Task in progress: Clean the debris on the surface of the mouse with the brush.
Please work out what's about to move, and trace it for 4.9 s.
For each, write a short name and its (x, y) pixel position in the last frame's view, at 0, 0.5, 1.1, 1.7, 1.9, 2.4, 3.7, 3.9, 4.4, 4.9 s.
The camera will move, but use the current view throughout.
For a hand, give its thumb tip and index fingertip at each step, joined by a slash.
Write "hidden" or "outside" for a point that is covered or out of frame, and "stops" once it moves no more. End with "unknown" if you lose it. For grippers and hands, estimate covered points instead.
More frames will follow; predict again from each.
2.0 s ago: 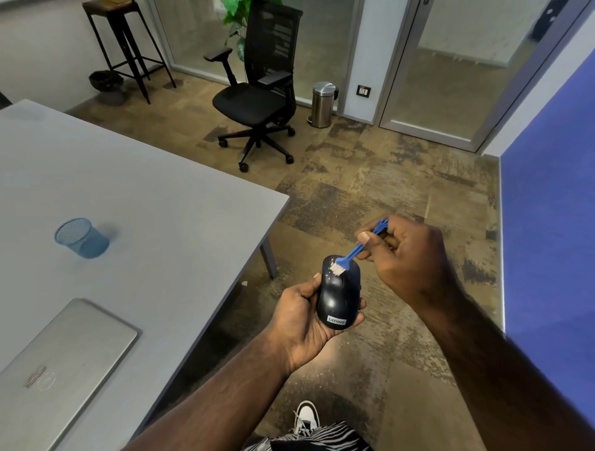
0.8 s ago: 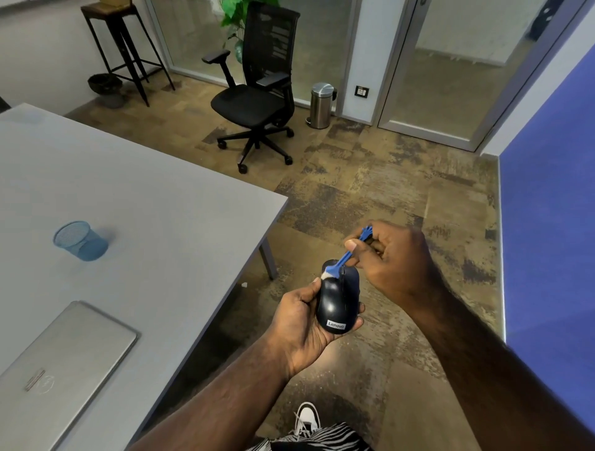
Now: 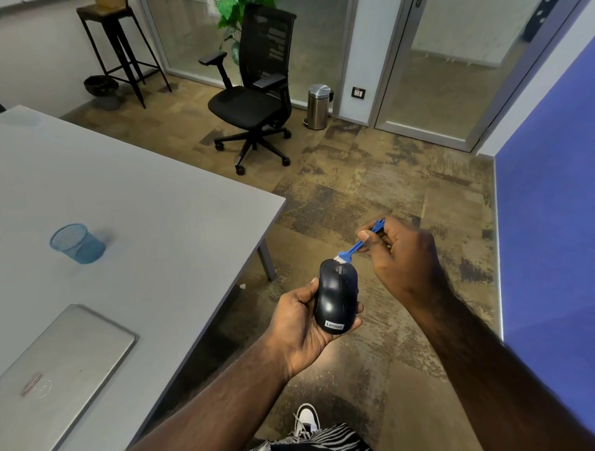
black computer mouse: (336, 297) (334, 296) (332, 295) (332, 293) (330, 294) (334, 295) (328, 283) (328, 280) (327, 283) (323, 290)
small blue brush: (359, 244) (361, 242) (361, 246) (356, 239) (354, 245) (355, 247) (348, 272) (348, 293) (370, 260) (363, 267)
left hand: (323, 280)/(351, 284) (319, 281)/(348, 283) (316, 279)/(346, 282) (316, 278)/(345, 280) (315, 279)/(343, 282) (319, 279)/(348, 282) (310, 269)/(341, 271) (310, 265)/(340, 267) (308, 269)/(342, 274) (308, 274)/(346, 277)
right hand: (365, 229)/(362, 231) (367, 227)/(363, 229) (367, 228)/(363, 230) (364, 224)/(360, 227) (361, 229)/(358, 232) (360, 231)/(357, 234) (356, 266)/(347, 263) (354, 280)/(348, 281) (383, 255)/(374, 253) (376, 253)/(368, 254)

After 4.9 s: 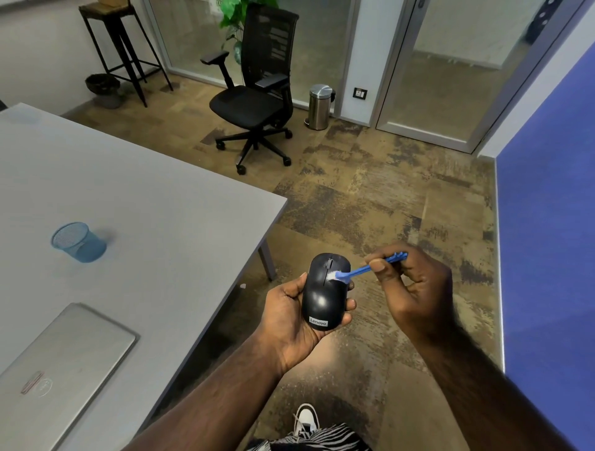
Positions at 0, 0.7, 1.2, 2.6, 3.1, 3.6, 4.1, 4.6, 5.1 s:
black computer mouse: (325, 291) (320, 291) (312, 286) (312, 282) (318, 281) (323, 289) (325, 292) (327, 293) (321, 285)
small blue brush: (366, 269) (369, 253) (369, 266) (356, 265) (357, 260) (344, 255) (339, 279) (343, 265) (356, 262)
left hand: (310, 276)/(348, 279) (308, 276)/(345, 276) (304, 275)/(340, 278) (293, 269)/(328, 271) (306, 265)/(334, 269) (315, 269)/(344, 268) (312, 267)/(342, 272) (316, 267)/(344, 269) (307, 259)/(337, 262)
right hand: (380, 255)/(372, 255) (382, 242)/(373, 238) (381, 258)/(372, 258) (364, 257)/(355, 254) (367, 252)/(359, 253) (355, 247)/(347, 246) (346, 263)/(340, 261) (348, 251)/(343, 252) (363, 253)/(356, 252)

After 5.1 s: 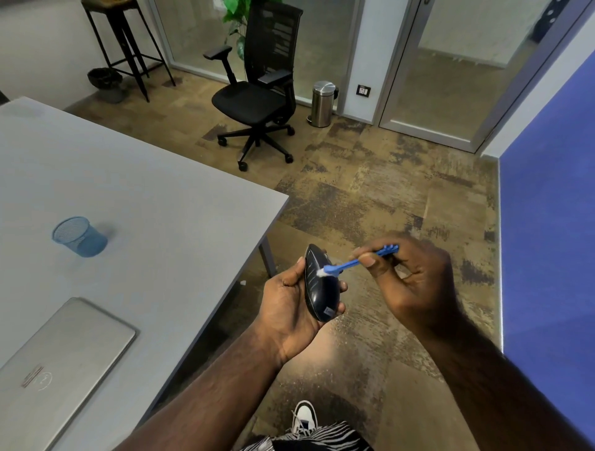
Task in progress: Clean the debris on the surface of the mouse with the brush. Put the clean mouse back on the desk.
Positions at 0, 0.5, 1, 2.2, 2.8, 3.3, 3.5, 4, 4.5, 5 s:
black computer mouse: (322, 284) (318, 284) (324, 285) (300, 283) (229, 281) (111, 298) (65, 309) (84, 297) (128, 268) (149, 264)
small blue brush: (358, 261) (352, 288) (373, 251) (344, 271) (272, 253) (183, 221) (121, 241) (128, 270) (148, 248) (161, 247)
left hand: (309, 257)/(338, 261) (307, 254)/(338, 262) (308, 257)/(342, 262) (285, 259)/(317, 263) (209, 265)/(246, 258) (87, 284)/(131, 273) (57, 301)/(85, 288) (71, 299)/(83, 293) (122, 273)/(128, 267) (143, 265)/(143, 269)
right hand: (365, 252)/(358, 251) (361, 271)/(354, 273) (386, 243)/(378, 242) (354, 264)/(346, 264) (282, 245)/(273, 244) (192, 210)/(189, 209) (134, 248)/(134, 244) (123, 277)/(121, 277) (149, 255)/(146, 257) (162, 252)/(164, 256)

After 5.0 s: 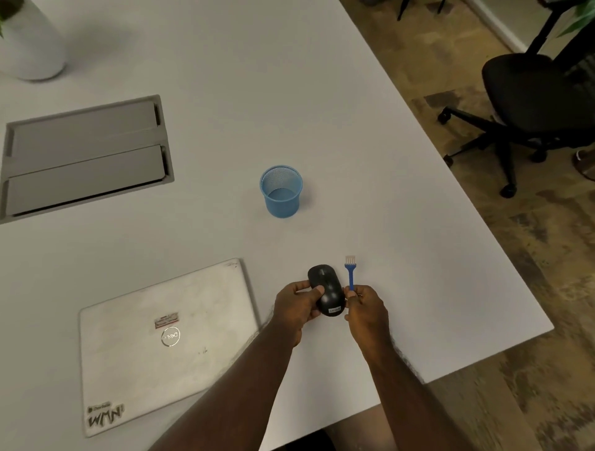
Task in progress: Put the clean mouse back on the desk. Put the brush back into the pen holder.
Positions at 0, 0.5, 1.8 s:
small blue brush: (351, 279) (345, 275) (279, 192)
left hand: (321, 290)/(315, 286) (319, 286)/(307, 280) (209, 298)/(201, 272)
right hand: (350, 290)/(346, 291) (347, 286)/(343, 290) (286, 184)/(285, 178)

